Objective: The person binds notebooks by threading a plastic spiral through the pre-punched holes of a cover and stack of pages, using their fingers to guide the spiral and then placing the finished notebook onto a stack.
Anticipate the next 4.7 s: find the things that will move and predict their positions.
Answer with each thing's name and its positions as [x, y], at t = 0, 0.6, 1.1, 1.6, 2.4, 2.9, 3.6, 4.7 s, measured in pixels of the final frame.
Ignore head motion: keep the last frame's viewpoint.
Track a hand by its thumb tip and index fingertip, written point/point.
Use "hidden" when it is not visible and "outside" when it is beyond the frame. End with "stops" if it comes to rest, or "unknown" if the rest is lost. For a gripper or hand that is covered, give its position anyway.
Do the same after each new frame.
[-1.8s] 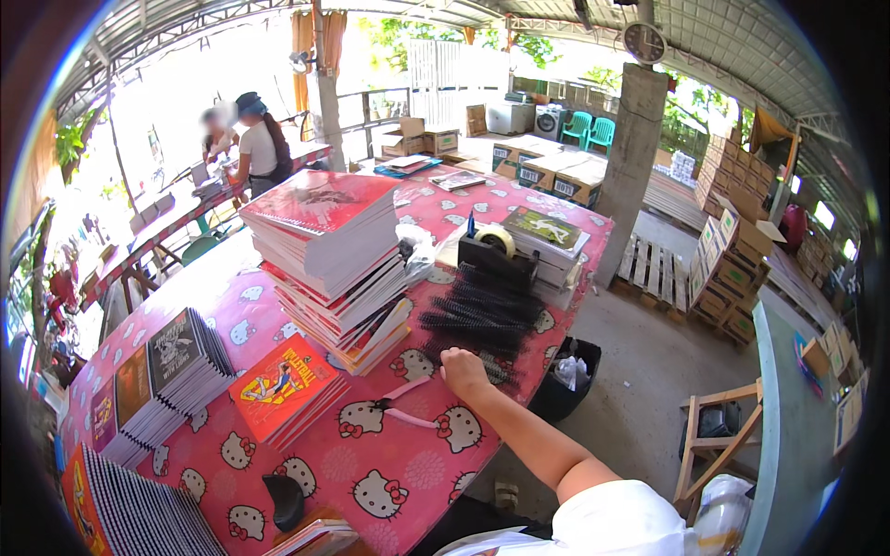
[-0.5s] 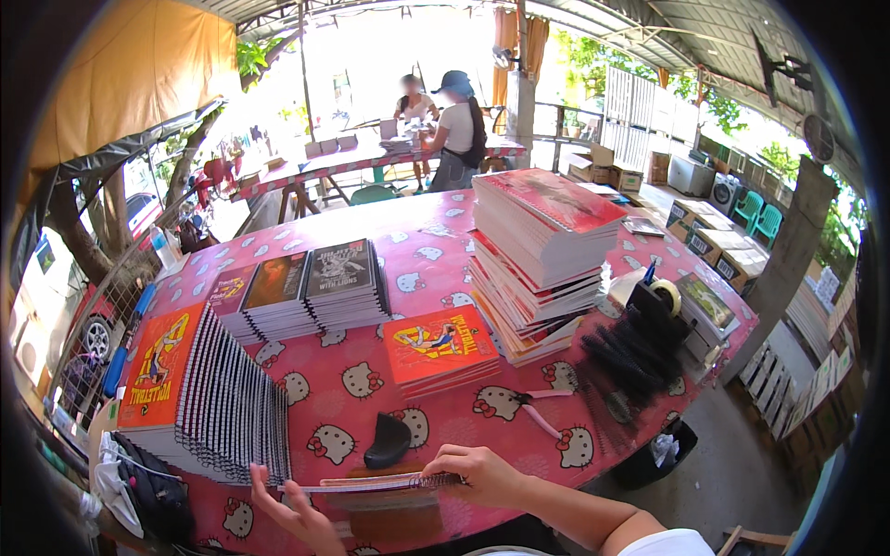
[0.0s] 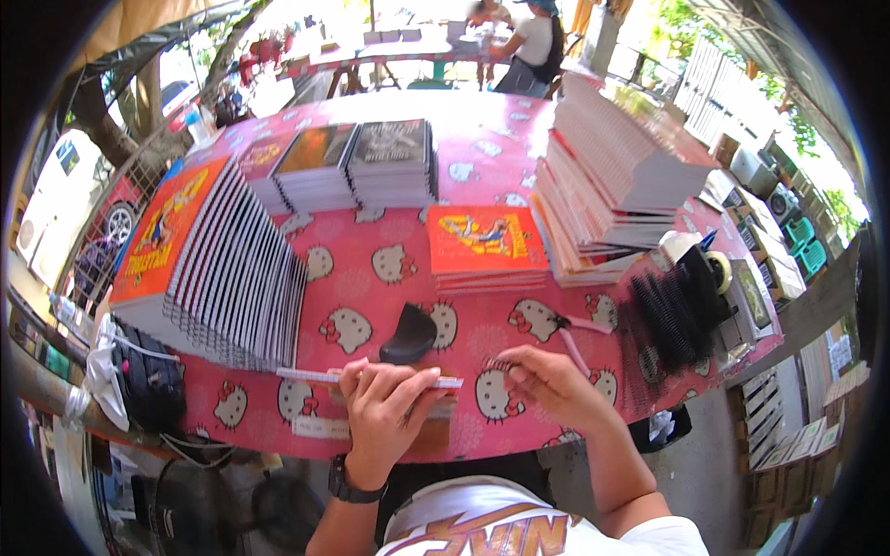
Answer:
black curved rubber tool: [410, 335] [410, 335] [410, 335] [406, 340] [452, 357] [448, 359] [466, 371] [409, 367]
black plastic spiral coil: [526, 371] [509, 387] [501, 394] [507, 410] [520, 404] [520, 410] [515, 401] [486, 406]
left hand: [434, 393]/[433, 372] [465, 396]/[443, 356] [457, 400]/[445, 357] [445, 403]/[440, 393] [446, 404]/[436, 394] [444, 406]/[430, 395] [424, 403]/[399, 385] [410, 405]/[354, 346]
right hand: [507, 381]/[491, 357] [488, 395]/[476, 379] [473, 398]/[455, 367] [414, 367]/[403, 315] [461, 369]/[443, 347] [471, 367]/[439, 352] [469, 377]/[454, 361] [442, 355]/[422, 355]

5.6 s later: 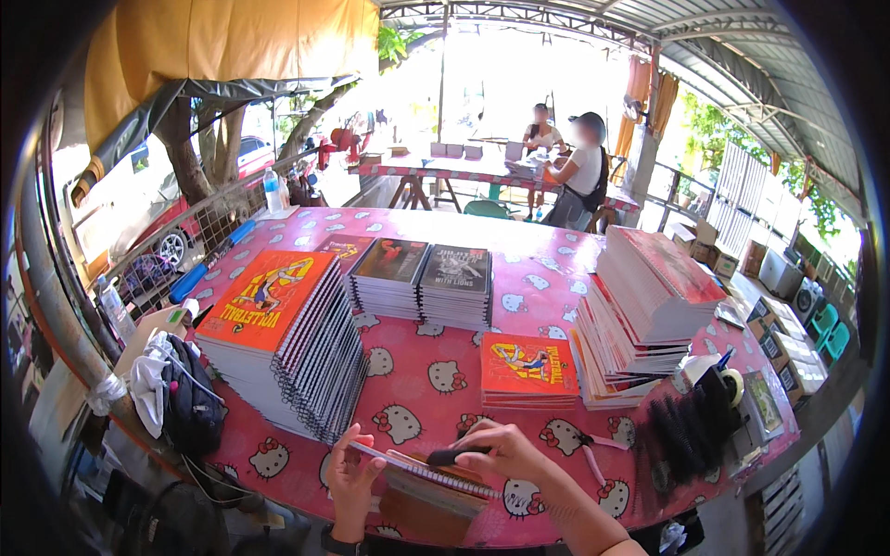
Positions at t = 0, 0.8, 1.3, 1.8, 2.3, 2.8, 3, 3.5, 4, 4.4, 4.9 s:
orange volleyball notebook: [424, 475] [434, 476] [444, 477] [464, 486] [457, 488] [448, 465] [309, 276] [267, 289] stops
orange volleyball notebook: [528, 364] [528, 364] [528, 364] [528, 364] [528, 364] [528, 364] [528, 364] [528, 364] [528, 364] [527, 365] [433, 471]
black curved rubber tool: [456, 455] [467, 448] [435, 439] [472, 443] stops
black plastic spiral coil: [489, 493] [482, 487] [462, 483] [467, 462] [454, 447] [437, 429] [257, 202] [308, 303] stops
left hand: [385, 462]/[355, 428] [385, 451]/[377, 426] [386, 451]/[378, 426] [435, 462]/[433, 445] [448, 470]/[445, 457] [412, 451]/[410, 426] [243, 309]/[210, 279] [255, 317]/[262, 312] [298, 345]/[283, 326] [295, 353]/[286, 335] [372, 450]/[385, 442]
right hand: [465, 473]/[450, 460] [446, 453]/[439, 440] [439, 444]/[419, 437] [442, 471]/[439, 440] [444, 478]/[458, 456] [448, 443]/[457, 407] [503, 404]/[544, 329] [506, 414]/[512, 391] [527, 401]/[529, 385] [530, 392]/[528, 387] [456, 526]/[444, 515]

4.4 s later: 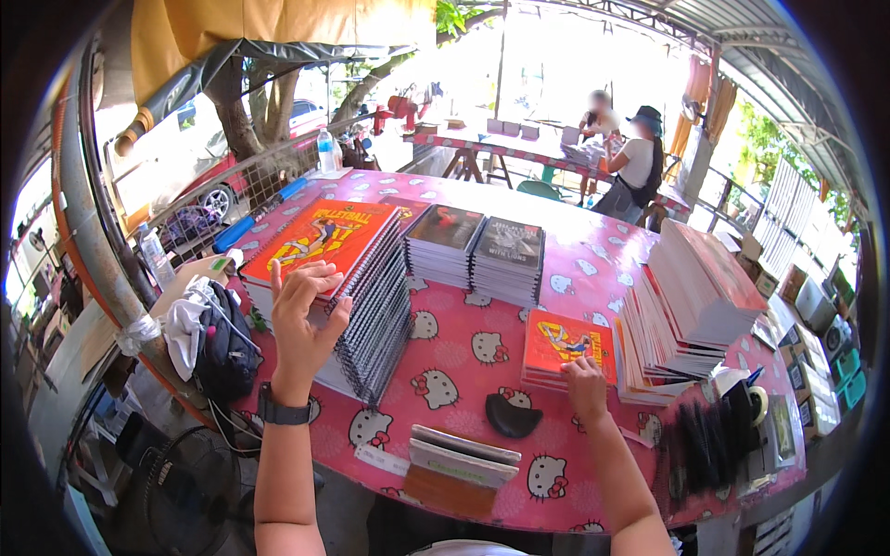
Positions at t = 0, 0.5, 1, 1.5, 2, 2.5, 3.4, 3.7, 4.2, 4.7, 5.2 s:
orange volleyball notebook: [570, 346] [476, 433] [492, 442] [451, 442] [466, 433] stops
black plastic spiral coil: hidden hidden hidden hidden hidden [665, 471] [555, 464] stops
left hand: [349, 302]/[343, 283] [412, 408]/[425, 403] [422, 433]/[426, 416] [383, 411]/[386, 409] [521, 476]/[504, 432] [523, 460]/[525, 440] [500, 463]/[506, 461] [497, 465]/[506, 463] [504, 469]/[515, 464] stops
right hand: [569, 374]/[568, 369] [482, 497]/[473, 484] [524, 477]/[525, 465] [659, 441]/[667, 438] [656, 445]/[664, 441] [678, 440]/[681, 428] [529, 461]/[519, 452] [528, 459]/[520, 454] [535, 470]/[524, 454] [536, 465]/[528, 452] [534, 477]/[527, 462]

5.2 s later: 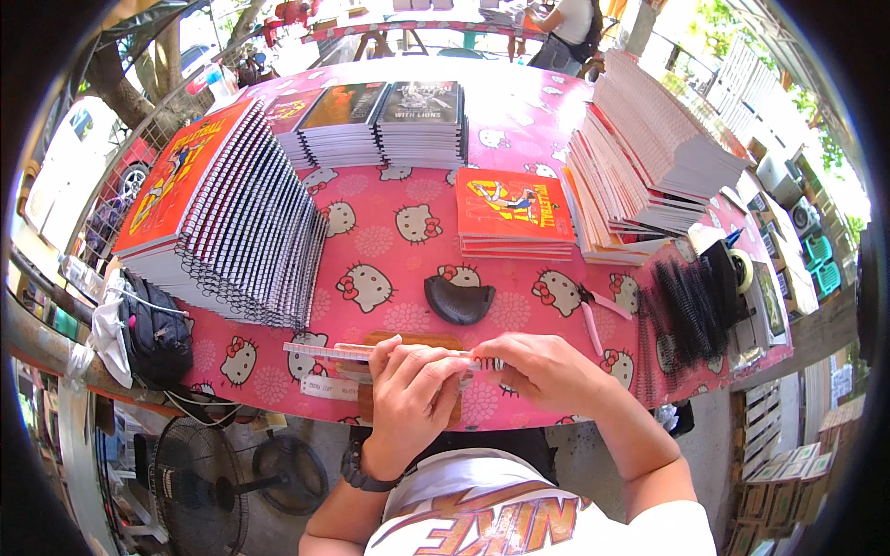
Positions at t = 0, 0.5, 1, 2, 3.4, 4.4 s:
black curved rubber tool: [459, 300] [459, 300] [460, 311] [489, 323] [476, 332] [470, 333]
black plastic spiral coil: [515, 366] [514, 376] [533, 384] [537, 377] [529, 369] [518, 372]
left hand: [459, 371]/[462, 366] [472, 380]/[468, 367] [474, 376]/[468, 365] [477, 371]/[465, 360] [463, 364]/[461, 364] [448, 374]/[429, 354]
right hand: [496, 378]/[482, 362] [487, 371]/[471, 325] [481, 299]/[486, 279] [480, 342]/[494, 303] [474, 354]/[475, 314] [493, 361]/[473, 339]

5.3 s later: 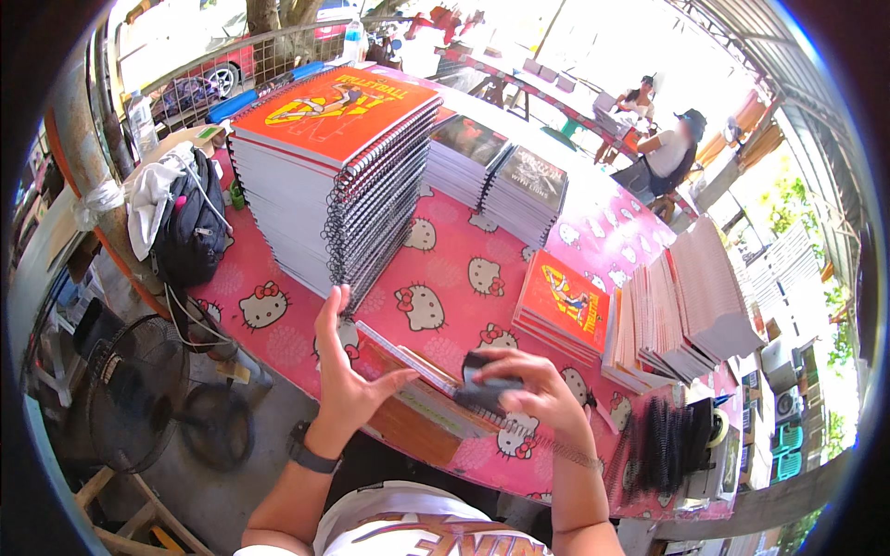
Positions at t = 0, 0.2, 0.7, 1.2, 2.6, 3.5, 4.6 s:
orange volleyball notebook: [434, 382] [442, 383] [444, 383] [450, 387] [561, 425] [527, 405] [343, 111]
black curved rubber tool: [487, 385] [505, 392] [479, 374] [457, 344] [476, 358] stops
black plastic spiral coil: [530, 435] [524, 428] [509, 420] [486, 402] [585, 435] [535, 387] [394, 132]
left hand: [417, 365]/[349, 293] [419, 369]/[377, 301] [409, 355]/[394, 311] [411, 354]/[401, 313] [486, 393]/[486, 379] [474, 392]/[464, 339] [230, 100]/[262, 102]
right hand: [519, 396]/[493, 374] [511, 390]/[492, 368] [510, 388]/[484, 369] [482, 360]/[461, 346] [502, 415]/[523, 383] [520, 398]/[534, 379] [443, 85]/[427, 89]

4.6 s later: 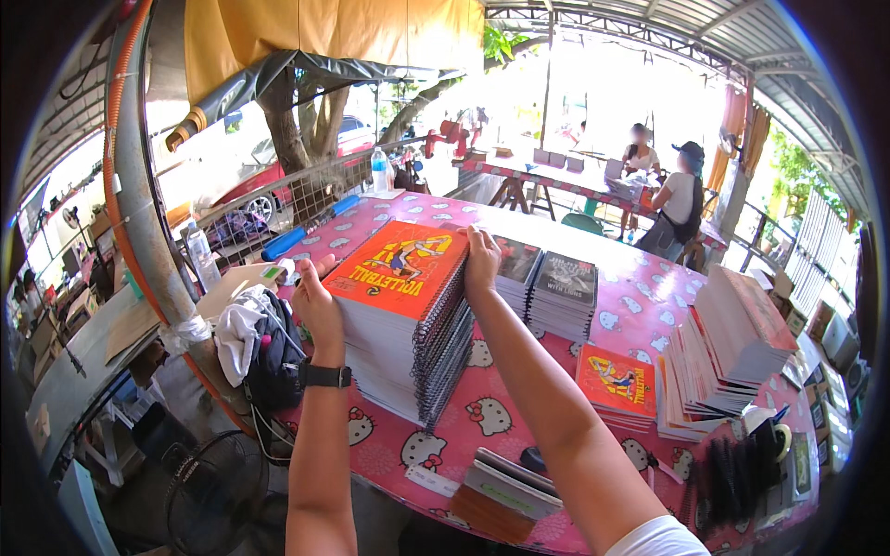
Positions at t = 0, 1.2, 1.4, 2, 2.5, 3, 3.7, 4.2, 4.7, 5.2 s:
orange volleyball notebook: [617, 379] [550, 406] [552, 439] [546, 469] [499, 473] [515, 466] stops
black plastic spiral coil: hidden hidden hidden hidden hidden [688, 498] [585, 498] stops
black plastic spiral coil: hidden hidden hidden hidden hidden hidden [680, 477] [603, 498] [595, 499] [597, 501]
left hand: [302, 260]/[327, 259] [482, 429]/[507, 421] [497, 447]/[498, 412] [485, 447]/[482, 434] [436, 432]/[441, 418] [570, 506]/[559, 462] [567, 493]/[571, 468] [549, 496]/[560, 486] [554, 499]/[560, 491] [549, 499]/[553, 496]
right hand: [471, 226]/[459, 230] [569, 446]/[565, 434] [543, 498]/[549, 474] [572, 515]/[577, 502] [689, 473]/[694, 474] [697, 471]/[700, 474] [667, 469]/[675, 464] [586, 501]/[584, 485] [578, 499]/[574, 487] [578, 504]/[573, 493]

